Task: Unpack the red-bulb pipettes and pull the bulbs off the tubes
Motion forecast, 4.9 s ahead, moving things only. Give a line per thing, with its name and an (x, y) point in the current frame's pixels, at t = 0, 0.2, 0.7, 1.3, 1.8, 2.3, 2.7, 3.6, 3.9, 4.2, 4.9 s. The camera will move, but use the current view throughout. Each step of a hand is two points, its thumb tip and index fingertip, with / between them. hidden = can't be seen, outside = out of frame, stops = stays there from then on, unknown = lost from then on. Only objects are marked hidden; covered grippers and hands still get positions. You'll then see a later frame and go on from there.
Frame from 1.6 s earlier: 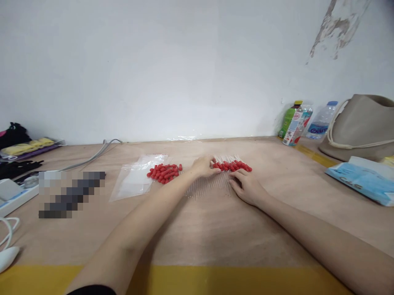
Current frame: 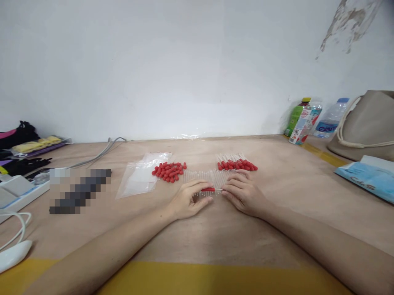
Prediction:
red rubber bulb: (209, 189) (209, 192) (212, 195) hidden hidden (180, 161) (172, 154) hidden hidden hidden hidden
clear pipette tube: (219, 190) (217, 192) (217, 196) (216, 200) (217, 203) (220, 176) (216, 173) (215, 182) hidden hidden hidden
red rubber bulb: hidden hidden hidden hidden hidden hidden hidden hidden (244, 160) (242, 163) (242, 152)
left hand: (211, 198)/(216, 186) (213, 196)/(215, 191) (213, 199)/(213, 199) (212, 201)/(205, 208) (209, 204)/(204, 209) (179, 162)/(184, 161) (175, 155)/(170, 151) (188, 159)/(186, 162) (225, 199)/(224, 177) (225, 194)/(225, 181) (221, 189)/(222, 180)
right hand: (224, 192)/(221, 192) (222, 194)/(219, 194) (221, 197)/(218, 198) (222, 202)/(220, 204) (227, 205)/(221, 204) (228, 183)/(221, 178) (219, 176)/(215, 176) (215, 180)/(217, 172) (239, 159)/(240, 159) (234, 165)/(235, 160) (242, 155)/(241, 154)

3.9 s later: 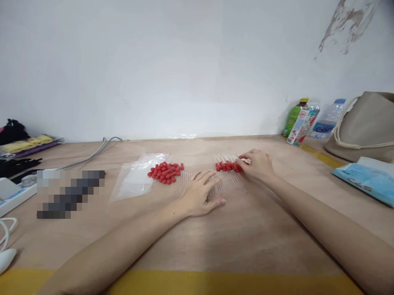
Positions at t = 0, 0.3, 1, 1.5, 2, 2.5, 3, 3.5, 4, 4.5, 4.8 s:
red rubber bulb: (242, 161) (240, 164) (240, 153) (210, 185) (212, 188) (211, 193) (211, 197) (231, 184) (247, 173) (244, 173) hidden
clear pipette tube: hidden (234, 158) (234, 151) (201, 185) (204, 189) (205, 192) (205, 196) (196, 190) (185, 175) (187, 185) hidden
left hand: (224, 202)/(222, 179) (223, 196)/(223, 182) (219, 192)/(220, 182) (194, 183)/(199, 177) (199, 192)/(203, 188) (202, 194)/(207, 190) (201, 197)/(204, 197) (192, 192)/(194, 192) (180, 180)/(188, 175) (190, 188)/(193, 181) (194, 193)/(195, 183)
right hand: (237, 160)/(238, 160) (233, 166)/(234, 161) (240, 156)/(239, 155) (218, 187)/(213, 184) (218, 189)/(215, 188) (211, 194)/(208, 190) (214, 197)/(209, 196) (229, 185)/(227, 183) (248, 175)/(248, 175) (244, 171)/(246, 175) (244, 168)/(244, 171)

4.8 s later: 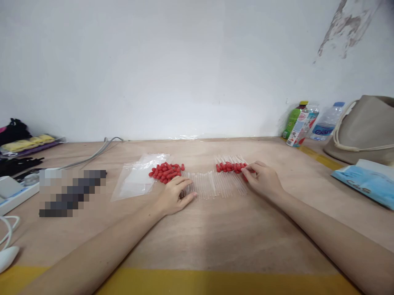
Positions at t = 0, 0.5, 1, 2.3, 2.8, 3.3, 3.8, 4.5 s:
red rubber bulb: hidden (231, 165) (229, 163) (209, 192) (209, 196) (212, 198) (239, 175) (252, 174)
clear pipette tube: hidden (226, 159) (222, 160) (206, 190) (206, 195) (207, 197) (202, 191) (190, 176)
left hand: (195, 193)/(196, 183) (193, 188)/(195, 181) (193, 187)/(196, 182) (204, 195)/(207, 192) (205, 198)/(208, 199) (202, 198)/(206, 201) (192, 192)/(196, 190) (186, 180)/(190, 181)
right hand: (244, 169)/(244, 172) (225, 170)/(225, 164) (228, 163)/(226, 169) (211, 197)/(208, 192) (213, 197)/(208, 195) (219, 197)/(211, 197) (240, 176)/(237, 173) (255, 175)/(253, 177)

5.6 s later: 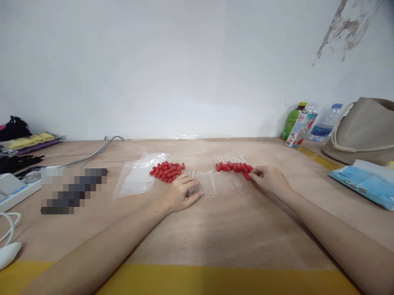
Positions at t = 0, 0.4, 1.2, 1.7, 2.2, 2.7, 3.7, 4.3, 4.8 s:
red rubber bulb: hidden (251, 168) (251, 166) (231, 170) (216, 186) (216, 193) (232, 181) (255, 165) (257, 171)
clear pipette tube: hidden (245, 161) (245, 161) (222, 167) (205, 186) (208, 193) (202, 184) (197, 177) (198, 185)
left hand: (202, 194)/(202, 185) (205, 200)/(205, 181) (202, 194)/(205, 184) (199, 187)/(202, 169) (200, 186)/(203, 185) (203, 192)/(207, 191) (193, 187)/(196, 185) (191, 183)/(200, 181) (195, 187)/(202, 187)
right hand: (252, 174)/(251, 178) (255, 169)/(252, 172) (249, 164)/(248, 168) (236, 173)/(232, 170) (222, 188)/(218, 185) (216, 193)/(214, 191) (233, 183)/(230, 179) (255, 167)/(255, 163) (257, 174)/(256, 175)

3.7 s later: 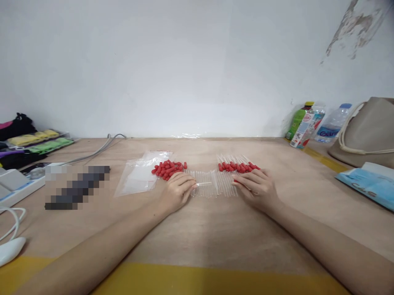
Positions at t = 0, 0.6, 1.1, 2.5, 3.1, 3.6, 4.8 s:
red rubber bulb: (235, 181) (259, 165) (260, 172) hidden hidden hidden hidden
clear pipette tube: (204, 184) (199, 177) (200, 184) hidden hidden hidden hidden
red rubber bulb: hidden hidden hidden (262, 168) (258, 157) (217, 187) (218, 194)
clear pipette tube: hidden hidden hidden (251, 162) (250, 146) (209, 187) (212, 195)
left hand: (195, 187)/(198, 185) (193, 182)/(202, 181) (197, 187)/(204, 187) (202, 193)/(206, 179) (201, 189)/(205, 174) (204, 188)/(208, 185) (208, 198)/(211, 199)
right hand: (235, 183)/(233, 180) (258, 167)/(258, 163) (260, 175)/(259, 176) (262, 167)/(262, 169) (259, 161)/(259, 161) (223, 190)/(221, 188) (222, 195)/(215, 195)

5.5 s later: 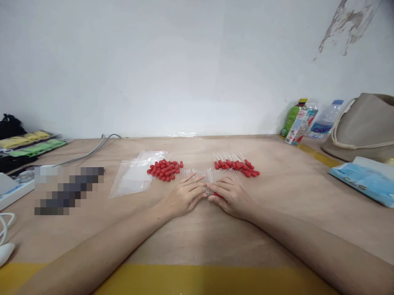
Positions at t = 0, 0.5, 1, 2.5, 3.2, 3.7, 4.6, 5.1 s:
red rubber bulb: (216, 195) (212, 196) (214, 196) (256, 167) hidden hidden hidden hidden
clear pipette tube: (208, 193) (207, 195) (208, 197) (201, 182) hidden hidden hidden hidden
red-bulb clear pipette: hidden hidden hidden (245, 160) (249, 158) (251, 147) (209, 185) (209, 189)
left hand: (205, 195)/(207, 192) (205, 198)/(205, 199) (205, 200)/(206, 201) (206, 195)/(211, 183) (208, 197)/(210, 179) (204, 186)/(206, 172) (205, 185)/(209, 184) (204, 188)/(206, 190)
right hand: (210, 199)/(206, 189) (211, 198)/(210, 196) (218, 197)/(211, 193) (255, 164)/(254, 166) (253, 158)/(252, 162) (254, 157)/(254, 156) (212, 187)/(209, 186) (217, 190)/(211, 188)

